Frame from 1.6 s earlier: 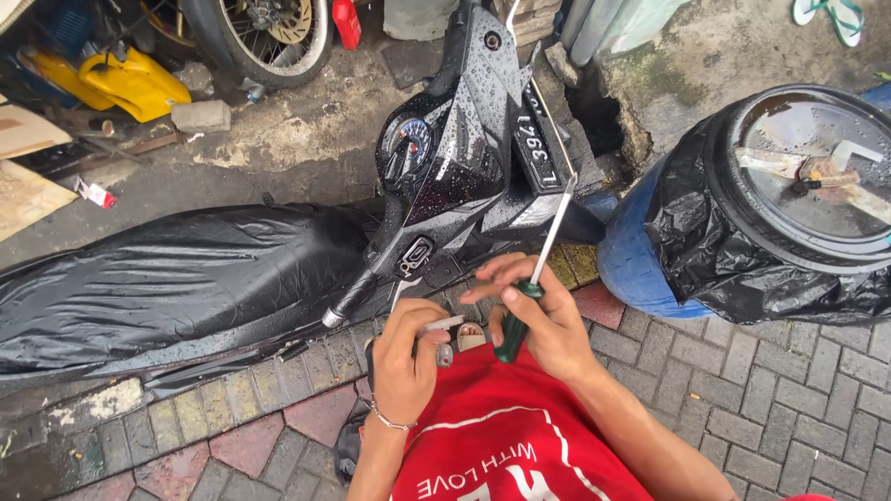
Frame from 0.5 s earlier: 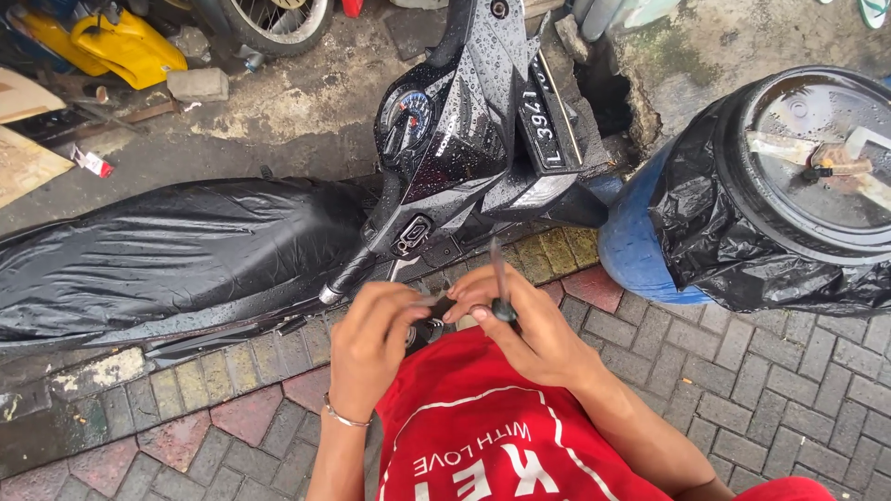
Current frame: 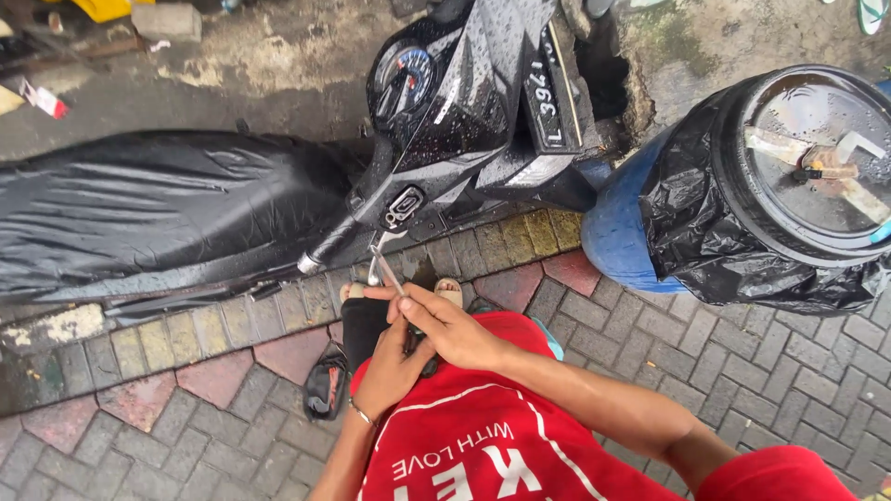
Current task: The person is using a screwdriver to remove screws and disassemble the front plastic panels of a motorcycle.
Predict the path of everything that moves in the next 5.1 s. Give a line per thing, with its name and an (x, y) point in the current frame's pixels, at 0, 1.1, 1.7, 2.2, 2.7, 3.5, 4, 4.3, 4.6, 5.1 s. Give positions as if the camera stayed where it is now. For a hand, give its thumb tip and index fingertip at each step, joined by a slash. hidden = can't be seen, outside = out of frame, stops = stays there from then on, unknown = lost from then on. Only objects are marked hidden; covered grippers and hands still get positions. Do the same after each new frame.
green-handled screwdriver: (404, 296) (340, 340) (342, 333) (338, 333) (344, 317) (331, 319) (316, 323) (304, 299) (303, 228) (316, 226)
black rubber reservoir diaphragm: (405, 205) (396, 211) (396, 212) (454, 204) (442, 215) (396, 245) (382, 254) (394, 288) (382, 290) (362, 294)
left hand: (436, 333)/(428, 305) (385, 338)/(385, 364) (386, 336)/(381, 361) (381, 334)/(384, 350) (389, 321)/(388, 339) (372, 321)/(368, 341) (357, 322)/(356, 342) (339, 299)/(348, 280) (333, 252)/(326, 266) (337, 251)/(321, 270)
right hand: (401, 302)/(394, 323) (409, 210)/(413, 210) (409, 214)/(413, 215) (465, 199)/(457, 209) (455, 217)/(450, 216) (406, 257)/(418, 253) (395, 262)/(409, 259) (399, 302)/(399, 277) (344, 311)/(364, 253) (332, 306)/(347, 255)

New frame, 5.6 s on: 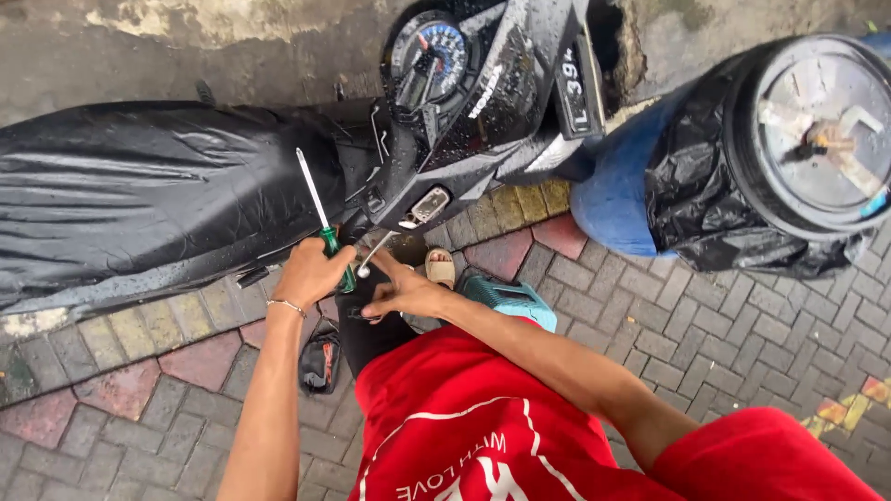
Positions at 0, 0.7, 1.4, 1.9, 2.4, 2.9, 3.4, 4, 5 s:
black rubber reservoir diaphragm: (370, 315) (381, 312) (368, 309) (359, 307) (388, 309) (382, 309) (378, 297) (387, 300) (373, 293)
left hand: (359, 254)/(336, 274) (361, 253)/(340, 270) (359, 249)/(334, 256) (360, 251)/(337, 266) (358, 250)/(335, 260) (356, 250)/(334, 258) (349, 252)/(335, 267) (344, 251)/(335, 267) (347, 240)/(350, 239)
right hand: (364, 316)/(364, 243) (379, 313)/(378, 248) (393, 320)/(391, 253) (357, 314)/(356, 237) (388, 312)/(387, 248) (382, 308)/(376, 246) (379, 298)/(378, 236) (389, 299)/(385, 243) (381, 288)/(372, 238)

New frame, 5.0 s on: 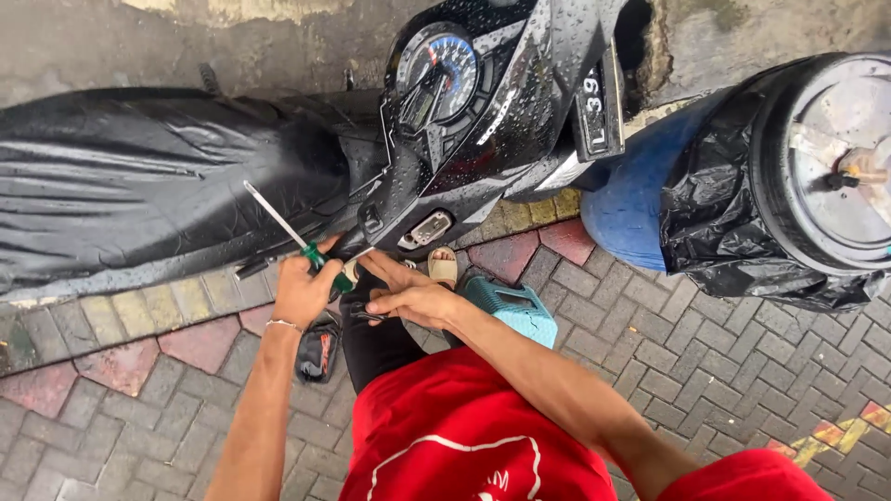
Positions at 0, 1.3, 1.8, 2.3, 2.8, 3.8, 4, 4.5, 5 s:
black rubber reservoir diaphragm: (366, 313) (402, 316) (399, 326) (366, 310) (396, 325) (373, 320) (363, 312) (389, 328) (383, 322)
silver brake lever: (361, 255) (382, 267) (385, 271) (359, 256) (384, 267) (364, 263) (360, 254) (377, 266) (376, 266)
left hand: (341, 256)/(345, 253) (337, 261)/(335, 277) (340, 264)/(336, 277) (342, 263)/(337, 269) (344, 267)/(339, 248) stops
right hand: (373, 310)/(369, 252) (405, 318)/(396, 256) (402, 327)/(392, 265) (367, 315)/(359, 253) (394, 330)/(386, 268) (379, 320)/(373, 261) (365, 316)/(358, 251) (395, 329)/(376, 271) (387, 324)/(372, 269)

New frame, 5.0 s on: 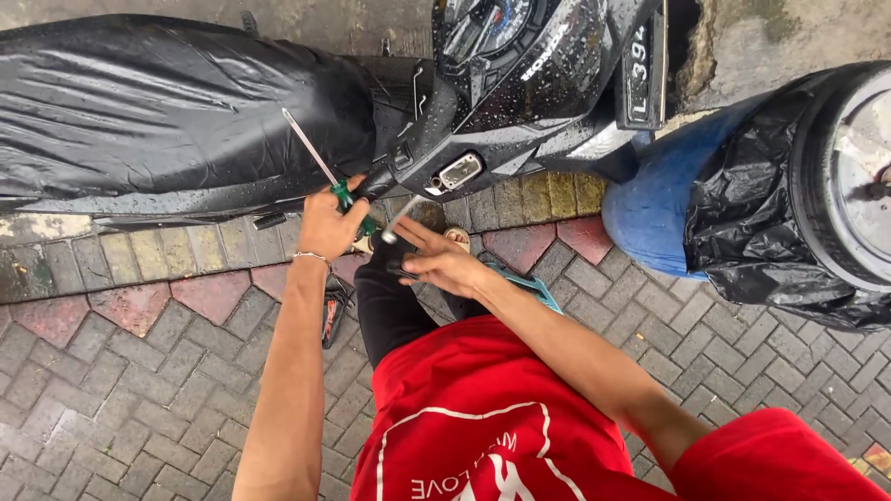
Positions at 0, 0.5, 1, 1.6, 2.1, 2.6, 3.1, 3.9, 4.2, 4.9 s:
black rubber reservoir diaphragm: (402, 269) (384, 256) (410, 274) (404, 268) (387, 251) (456, 290) hidden hidden hidden hidden
silver brake lever: (401, 213) (387, 202) (406, 215) (400, 213) (384, 198) (408, 218) stops
right hand: (407, 269)/(396, 217) (385, 259)/(382, 201) (416, 276)/(414, 215) (406, 269)/(400, 212) (393, 253)/(387, 199) (461, 303)/(455, 216) (447, 243)/(462, 177) (439, 255)/(453, 186) (439, 264)/(449, 185) (460, 229)/(456, 184)

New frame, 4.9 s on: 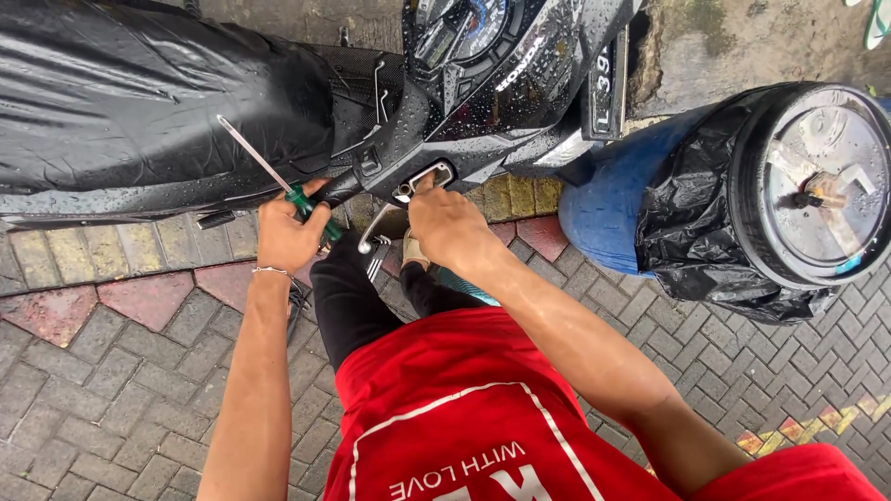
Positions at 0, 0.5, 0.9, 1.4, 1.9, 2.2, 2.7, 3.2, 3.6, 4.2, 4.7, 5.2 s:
black rubber reservoir diaphragm: hidden hidden hidden hidden (338, 263) (339, 272) (384, 295) (386, 284) (367, 266) (382, 265) (391, 275) (372, 266)
silver brake lever: (376, 220) (376, 220) (376, 220) (376, 220) (350, 209) (359, 202) (377, 221) (374, 216) (352, 203) (365, 212) (377, 219) (365, 214)
right hand: (430, 232)/(426, 186) (433, 255)/(429, 183) (424, 240)/(426, 183) (411, 294)/(409, 256) (328, 266)/(340, 201) (341, 278)/(358, 202) (385, 297)/(389, 216) (386, 283)/(385, 213) (368, 262)/(364, 198) (384, 260)/(381, 206) (394, 269)/(384, 214) (375, 261)/(372, 207)

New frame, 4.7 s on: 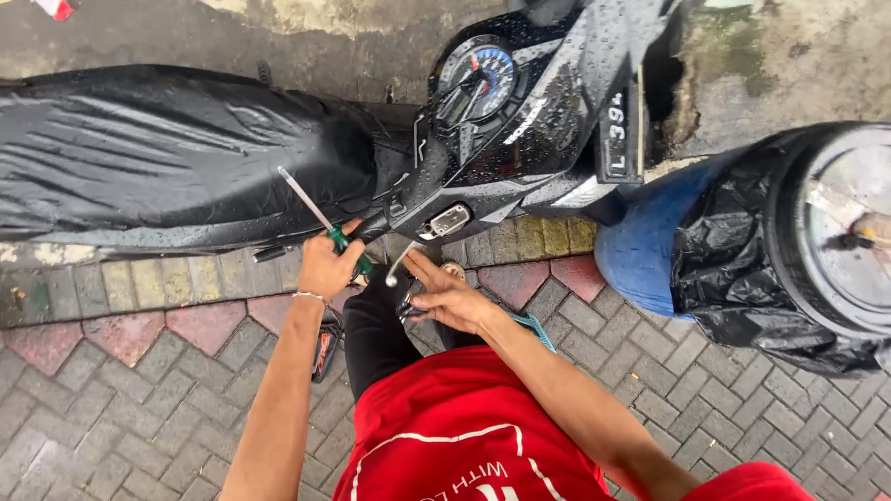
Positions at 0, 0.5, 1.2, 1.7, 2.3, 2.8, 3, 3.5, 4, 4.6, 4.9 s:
green-handled screwdriver: (331, 228) (335, 228) (330, 229) (331, 232) (354, 318) (309, 340) (283, 370) (298, 419) (294, 407) (287, 413) (288, 388)
black rubber reservoir diaphragm: (412, 309) (395, 300) (391, 310) (442, 313) (520, 299) (503, 295) (494, 294) (475, 291) (484, 251) (479, 216) (459, 224)
left hand: (356, 255)/(357, 244) (356, 250)/(356, 243) (355, 257)/(355, 249) (369, 251)/(369, 235) (401, 307)/(415, 298) (351, 325)/(364, 322) (317, 351)/(326, 347) (331, 410)/(335, 421) (326, 411)/(318, 432) (317, 414)/(310, 429) (322, 390)/(318, 408)
right hand: (413, 303)/(408, 253) (396, 295)/(398, 247) (396, 302)/(400, 252) (444, 307)/(432, 280) (528, 301)/(516, 283) (501, 298)/(487, 274) (485, 293)/(500, 307) (482, 288)/(453, 285) (468, 254)/(477, 249) (464, 230)/(450, 207) (471, 228)/(451, 221)

